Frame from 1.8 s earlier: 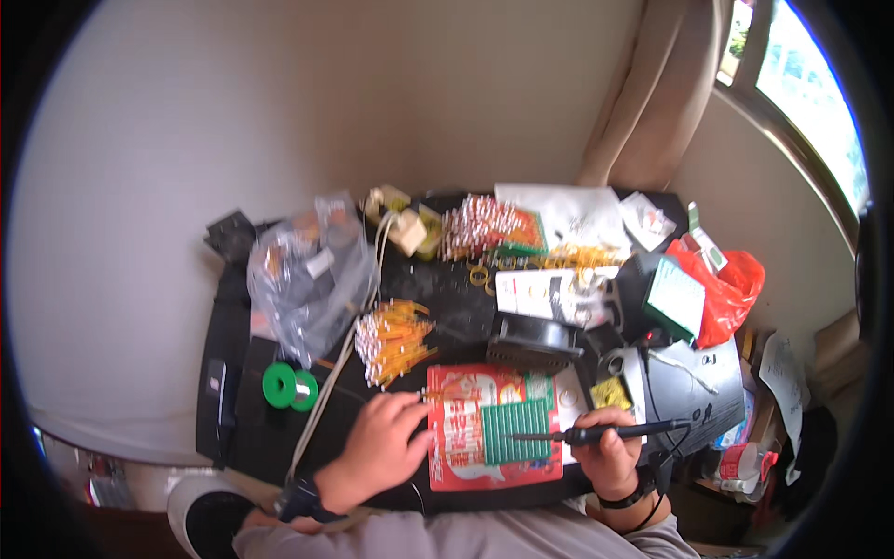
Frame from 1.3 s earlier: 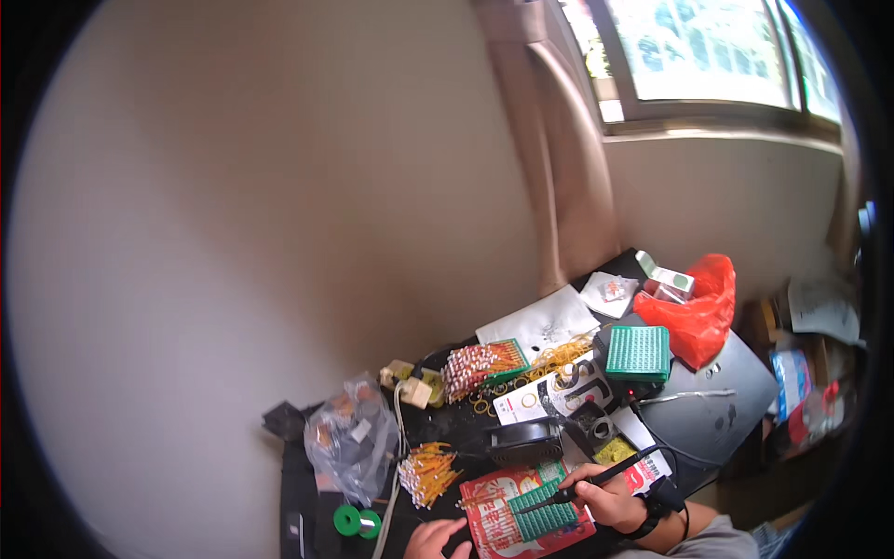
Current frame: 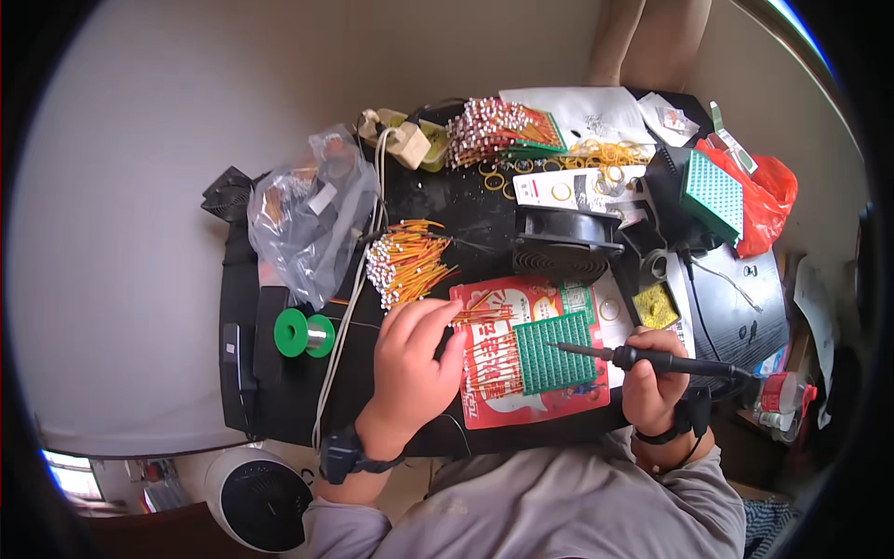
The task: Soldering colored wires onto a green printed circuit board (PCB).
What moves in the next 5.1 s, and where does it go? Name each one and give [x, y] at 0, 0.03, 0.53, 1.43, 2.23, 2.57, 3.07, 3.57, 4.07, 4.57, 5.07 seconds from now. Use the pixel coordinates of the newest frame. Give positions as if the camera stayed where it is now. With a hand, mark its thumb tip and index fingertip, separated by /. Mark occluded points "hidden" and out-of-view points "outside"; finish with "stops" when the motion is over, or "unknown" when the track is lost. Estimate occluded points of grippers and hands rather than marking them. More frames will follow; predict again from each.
black soldering iron: [643, 359] [640, 358] [626, 364] [628, 363] [628, 361] [626, 359] [632, 355] [617, 353] [625, 353] [619, 356] [605, 359]
red and yellow connector wire: [476, 302] [476, 302] [474, 301] [470, 299] [470, 298] [472, 298] [480, 334] [494, 335] [529, 370] [515, 356] [524, 345]
left hand: [458, 336]/[458, 306] [460, 336]/[461, 306] [464, 328]/[475, 307] [442, 325]/[452, 306] [482, 345]/[485, 339] [469, 326]/[471, 315] [475, 347]/[479, 341] [489, 342]/[486, 337] [512, 380]/[521, 364] [508, 362]/[509, 348] [508, 360]/[516, 340]
right hand: [635, 368]/[633, 340] [635, 369]/[633, 342] [629, 380]/[632, 349] [634, 381]/[639, 346] [631, 380]/[635, 347] [631, 379]/[634, 346] [644, 374]/[636, 345] [625, 373]/[627, 338] [628, 372]/[636, 336] [623, 376]/[631, 342] [592, 386]/[612, 344]

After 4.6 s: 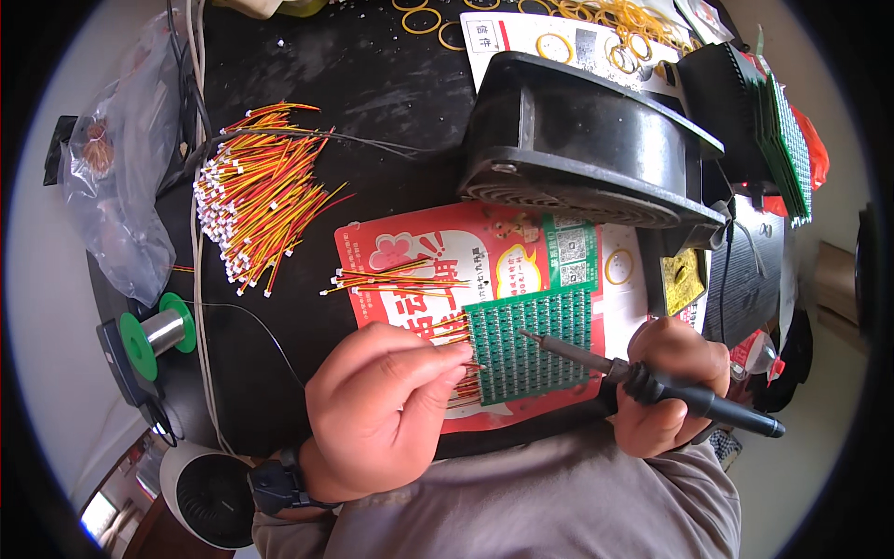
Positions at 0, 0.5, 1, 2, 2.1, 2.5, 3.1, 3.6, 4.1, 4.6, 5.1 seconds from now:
black soldering iron: [645, 383] [621, 382] [593, 375] [582, 374] [582, 375] [580, 376] [580, 376] [601, 376] [604, 381] [601, 380] [585, 376]
red and yellow connector wire: [467, 365] [480, 334] [466, 316] [467, 316] [467, 316] [467, 316] [467, 316] [467, 315] [453, 322] [465, 322] [457, 327]
left hand: [455, 366]/[455, 350] [453, 353]/[466, 328] [451, 352]/[458, 320] unknown
right hand: [650, 431]/[663, 357] [596, 426]/[636, 357] [566, 402]/[615, 348] [548, 404]/[594, 351] [549, 404]/[595, 350] [548, 401]/[590, 352] [548, 402]/[595, 351] [568, 413]/[613, 356] [575, 413]/[621, 359] [574, 410]/[617, 357] [563, 401]/[604, 354]

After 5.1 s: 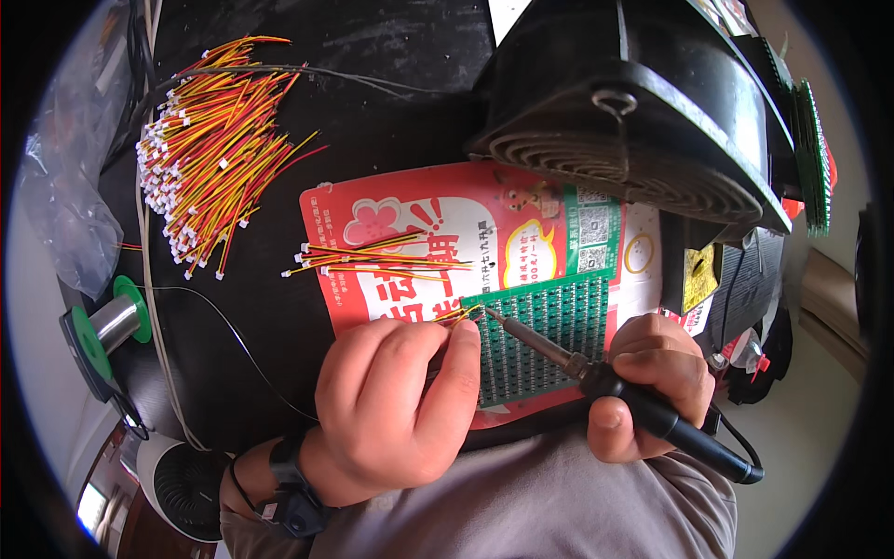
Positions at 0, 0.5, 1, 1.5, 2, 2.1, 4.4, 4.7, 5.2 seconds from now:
black soldering iron: [603, 383] [599, 384] [611, 389] [597, 383] [612, 387] [612, 388] [597, 385] [623, 395] [639, 396]
right hand: [575, 409]/[628, 360] [569, 409]/[618, 358] [579, 419]/[632, 362] [567, 406]/[619, 358] [579, 418]/[634, 363] [579, 416]/[634, 362] [568, 416]/[618, 360] [590, 428]/[643, 368] [617, 427]/[657, 370]

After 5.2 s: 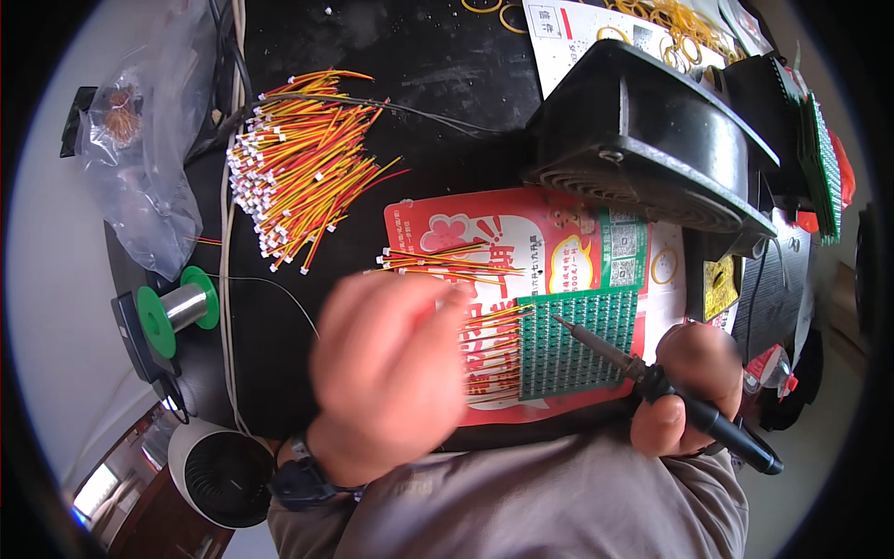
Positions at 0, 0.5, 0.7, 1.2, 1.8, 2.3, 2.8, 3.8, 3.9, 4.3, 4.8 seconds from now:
black soldering iron: [659, 386] [661, 383] [661, 383] [657, 386] [646, 381] [641, 381] [631, 379] stops
red and yellow connector wire: hidden [422, 261] [395, 298] [479, 338] [530, 362] [527, 342] [518, 319] [519, 318] [518, 318] [518, 318] [511, 325]
left hand: [435, 316]/[450, 296] [363, 290]/[366, 272] [345, 308]/[357, 292] [483, 371]/[465, 356] [491, 352]/[516, 339] [500, 355]/[515, 330] [499, 347]/[508, 321] [496, 347]/[506, 323] [495, 347]/[508, 323] [494, 349]/[507, 323] [490, 352]/[510, 331]
right hand: [641, 413]/[675, 363] [643, 404]/[677, 359] [640, 405]/[678, 357] [631, 408]/[674, 365] [620, 402]/[667, 359] [616, 402]/[660, 361] [607, 402]/[648, 357] [601, 408]/[641, 360] [601, 408]/[640, 359] [606, 409]/[651, 361] [604, 405]/[647, 359]

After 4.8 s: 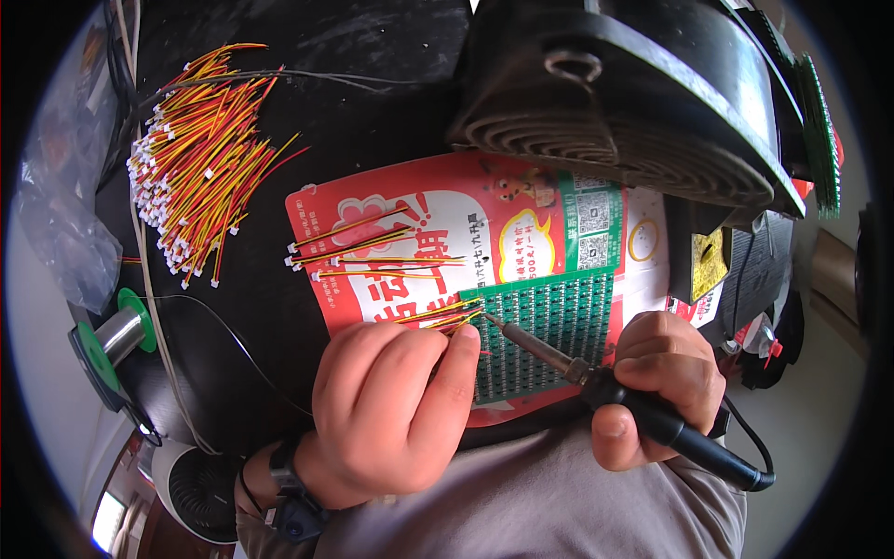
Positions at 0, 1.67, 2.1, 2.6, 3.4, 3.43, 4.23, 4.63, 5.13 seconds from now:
black soldering iron: [605, 389] [608, 391] [602, 390] [601, 390] [601, 392] [600, 392] [601, 393] [610, 389] [628, 402]
right hand: [577, 415]/[629, 363] [579, 414]/[633, 365] [577, 411]/[624, 365] [572, 411]/[621, 363] [574, 409]/[620, 366] [575, 409]/[620, 366] [577, 418]/[626, 370] [580, 415]/[632, 367] [592, 436]/[643, 376]

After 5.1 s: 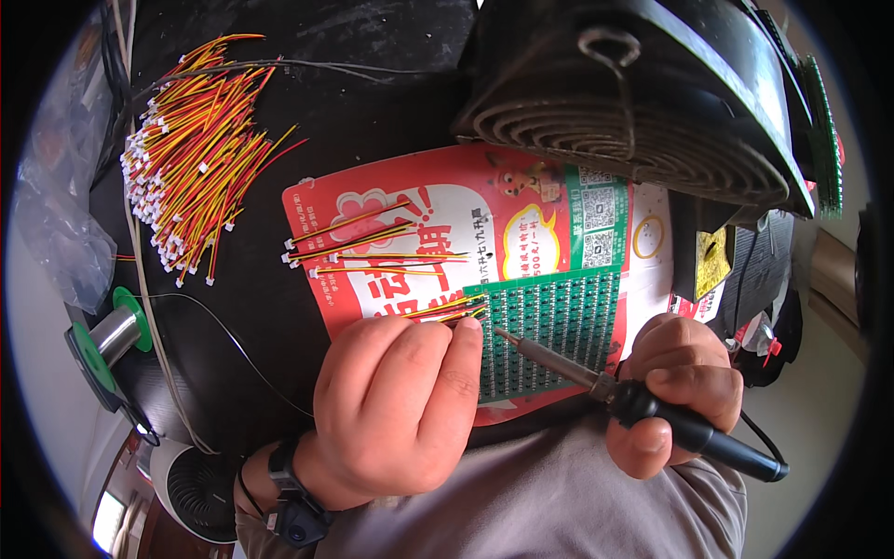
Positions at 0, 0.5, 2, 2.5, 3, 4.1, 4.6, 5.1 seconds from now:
black soldering iron: [634, 402] [696, 423] [742, 333] [751, 408] [775, 340] [686, 370] [692, 388] [673, 386]
red and yellow connector wire: [461, 314] [454, 307] [418, 335] stops
red and yellow connector wire: hidden hidden hidden hidden [341, 258] [460, 401] [470, 386] [427, 441]
left hand: [434, 346]/[456, 323] [446, 347]/[458, 323] [228, 261]/[218, 236] [293, 242]/[297, 215] [238, 265]/[256, 246] [430, 421]/[446, 391] [449, 407]/[449, 392] [421, 411]/[421, 394]
right hand: [597, 437]/[650, 375] [678, 494]/[723, 405] [754, 355]/[758, 327] [770, 458]/[779, 359] [804, 337]/[783, 322] [707, 412]/[701, 326] [726, 443]/[703, 341] [671, 456]/[699, 343]

